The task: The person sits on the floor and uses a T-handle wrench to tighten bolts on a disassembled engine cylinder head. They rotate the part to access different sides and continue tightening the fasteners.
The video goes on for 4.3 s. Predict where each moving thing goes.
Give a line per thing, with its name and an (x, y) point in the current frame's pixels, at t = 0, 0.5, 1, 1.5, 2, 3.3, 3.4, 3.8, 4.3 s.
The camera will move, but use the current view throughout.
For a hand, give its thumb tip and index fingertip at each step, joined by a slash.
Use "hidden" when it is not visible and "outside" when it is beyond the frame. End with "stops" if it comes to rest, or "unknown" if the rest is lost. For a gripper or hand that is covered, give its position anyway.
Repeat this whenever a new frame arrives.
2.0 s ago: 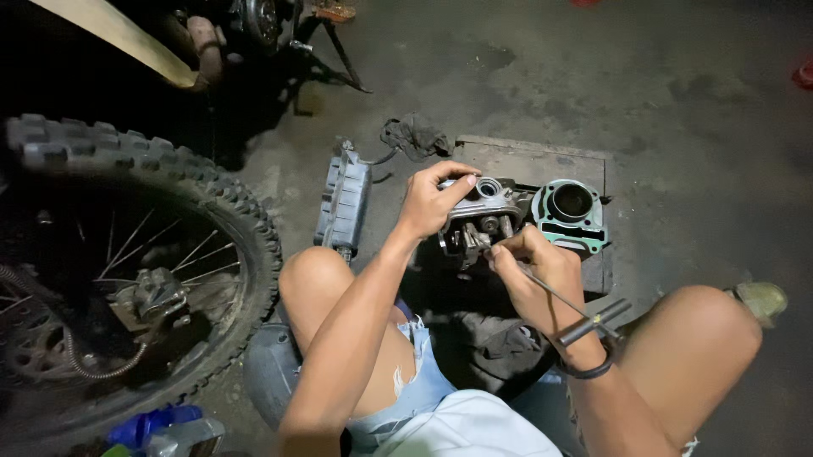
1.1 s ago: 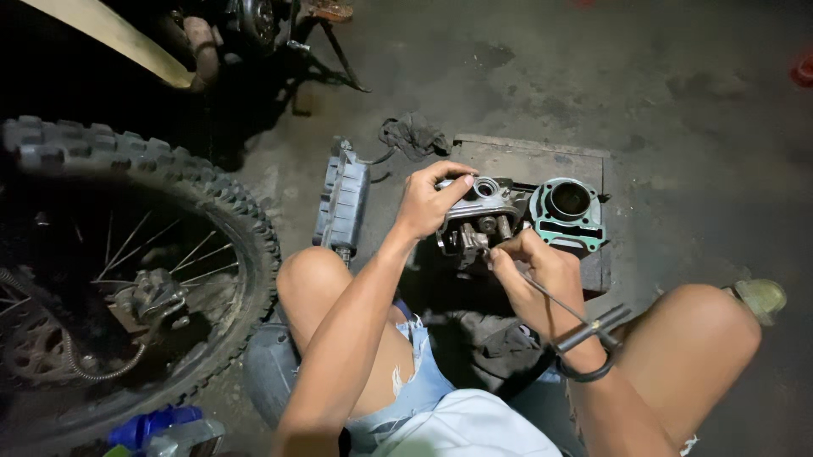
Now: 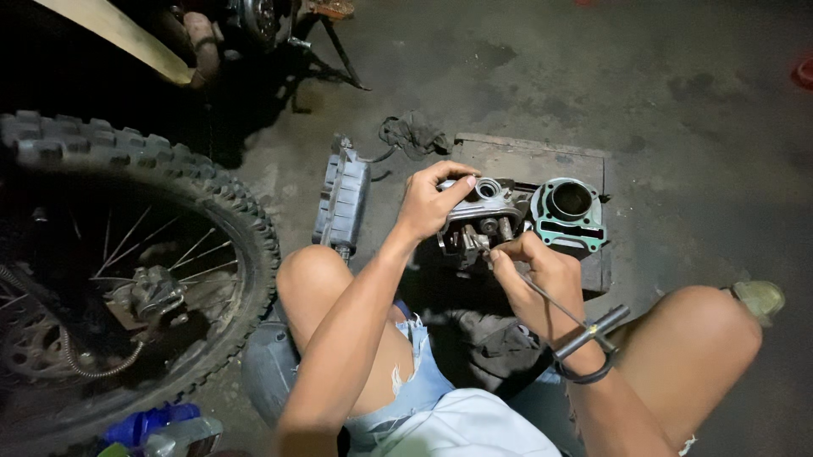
T-handle wrench: (559, 305) (554, 305) (539, 294) (532, 285) (549, 287) (566, 274) (555, 279) (563, 278) (568, 281)
right hand: (498, 253)/(497, 258) (497, 247)/(492, 253) (488, 243)/(489, 248) (486, 237)/(488, 242) (493, 238)/(495, 247) (501, 241)/(505, 254) (495, 238)/(499, 247) (499, 240)/(506, 253) (503, 242)/(504, 258)

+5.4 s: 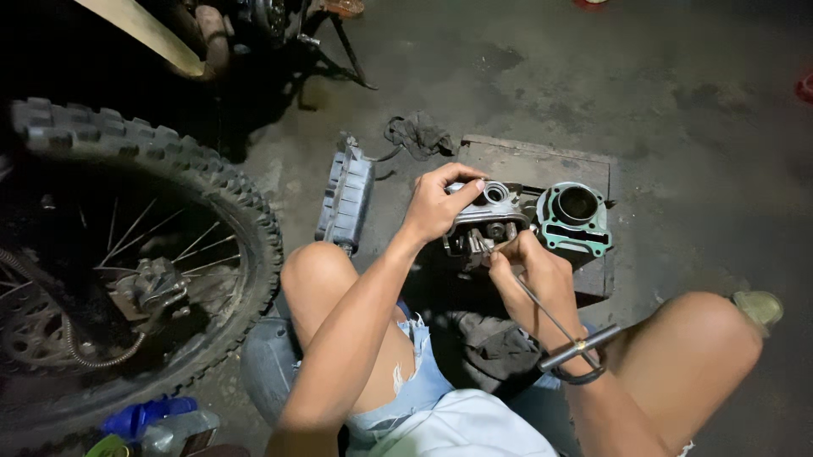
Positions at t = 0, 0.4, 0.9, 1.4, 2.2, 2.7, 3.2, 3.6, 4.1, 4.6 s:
T-handle wrench: (547, 314) (542, 317) (540, 319) (543, 319) (548, 314) (548, 315) (539, 317) (543, 316) (536, 319) (528, 326)

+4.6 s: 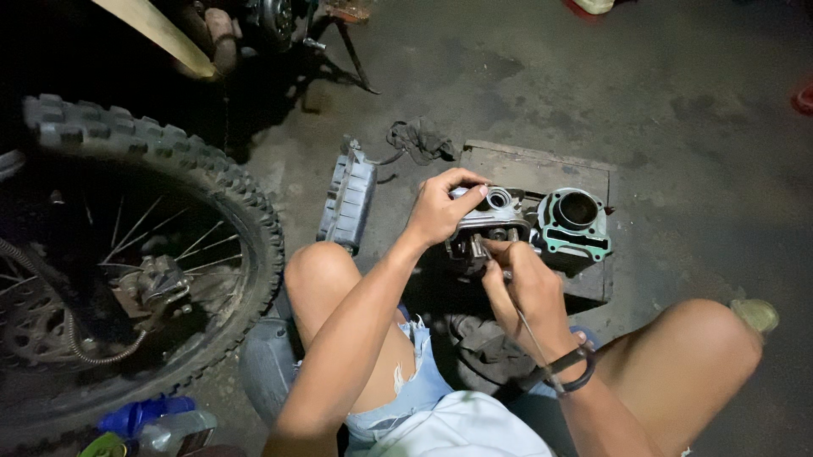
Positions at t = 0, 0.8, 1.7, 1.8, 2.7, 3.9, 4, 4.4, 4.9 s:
T-handle wrench: (528, 328) (529, 323) (542, 319) (540, 318) (555, 314) (565, 315) (564, 313) (569, 311) (557, 314)

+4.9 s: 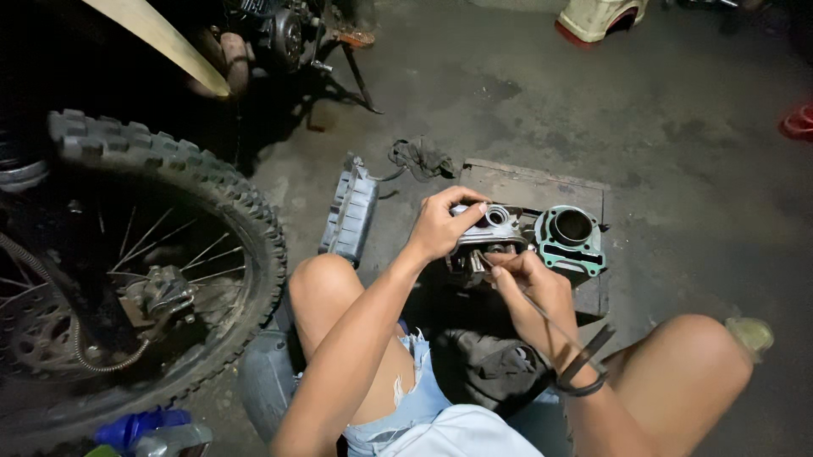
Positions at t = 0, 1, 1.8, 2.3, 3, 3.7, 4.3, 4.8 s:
T-handle wrench: (554, 325) (545, 331) (542, 333) (526, 334) (511, 330) (497, 321) (495, 316) (522, 321)
right hand: (496, 268)/(497, 274) (490, 273)/(492, 277) (492, 276)/(492, 279) (480, 270)/(485, 275) (479, 264)/(487, 273) (482, 251)/(491, 265) (479, 249)/(488, 259) (494, 264)/(501, 274)

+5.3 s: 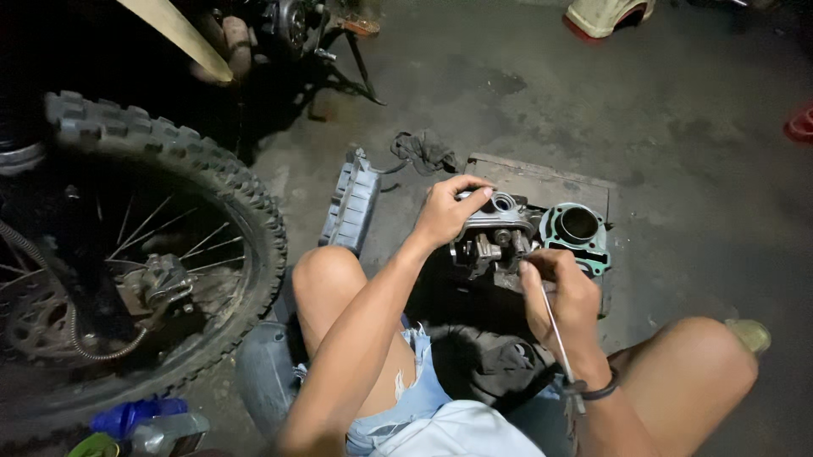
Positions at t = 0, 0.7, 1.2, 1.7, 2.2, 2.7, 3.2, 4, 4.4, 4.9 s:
T-handle wrench: (554, 326) (533, 295) (560, 287) (562, 301) (574, 299) (589, 287) (587, 281) (594, 287) (596, 288) (590, 283)
left hand: (490, 191)/(493, 185) (492, 189)/(491, 185) (491, 191)/(492, 187) (490, 190)/(491, 187) (489, 189)/(490, 186) (498, 209)/(494, 185) (505, 230)/(500, 189) stops
right hand: (524, 265)/(525, 258) (557, 263)/(545, 237) (565, 258)/(570, 233) (552, 258)/(544, 236) (555, 262)/(544, 246) (547, 255)/(538, 246) (540, 252)/(534, 245) (538, 256)/(535, 251) (541, 258)/(537, 255) (538, 254)/(534, 250)

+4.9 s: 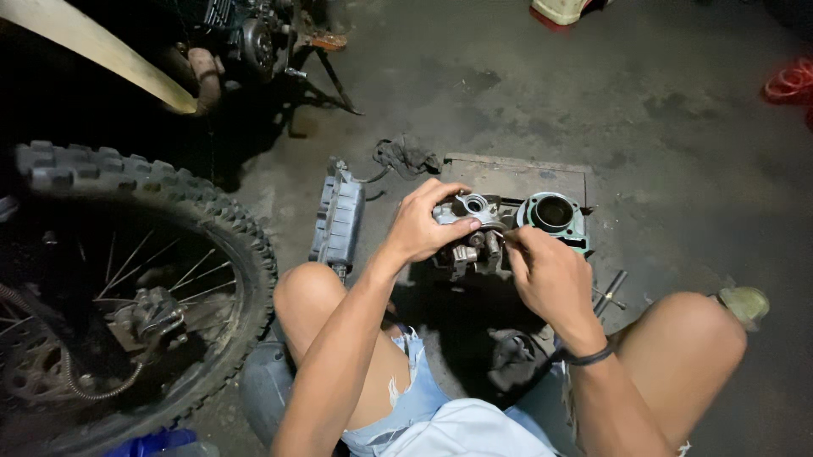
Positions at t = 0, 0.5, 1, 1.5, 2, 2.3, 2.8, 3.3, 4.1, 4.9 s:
silver engine cylinder head: (471, 232) (471, 232) (470, 233) (470, 233) (471, 230) (471, 233) (468, 234) (449, 230) stops
T-handle wrench: (567, 270) (572, 271) (571, 269) (583, 260) (587, 261) (572, 263) (553, 267) (530, 268) (536, 264) (529, 264)
left hand: (476, 228)/(469, 190) (476, 227)/(469, 190) (476, 227)/(469, 189) (477, 227)/(468, 190) (476, 223)/(468, 187) (476, 224)/(468, 185) (465, 230)/(463, 189) (452, 203)/(437, 192) (456, 206)/(442, 193) (456, 206)/(444, 193)
right hand: (513, 248)/(509, 243) (516, 254)/(509, 247) (514, 248)/(511, 244) (515, 255)/(521, 254) (521, 249)/(522, 246) (512, 251)/(512, 246) (505, 250)/(499, 242) (480, 252)/(471, 245) (482, 250)/(482, 246) (481, 251)/(475, 249)

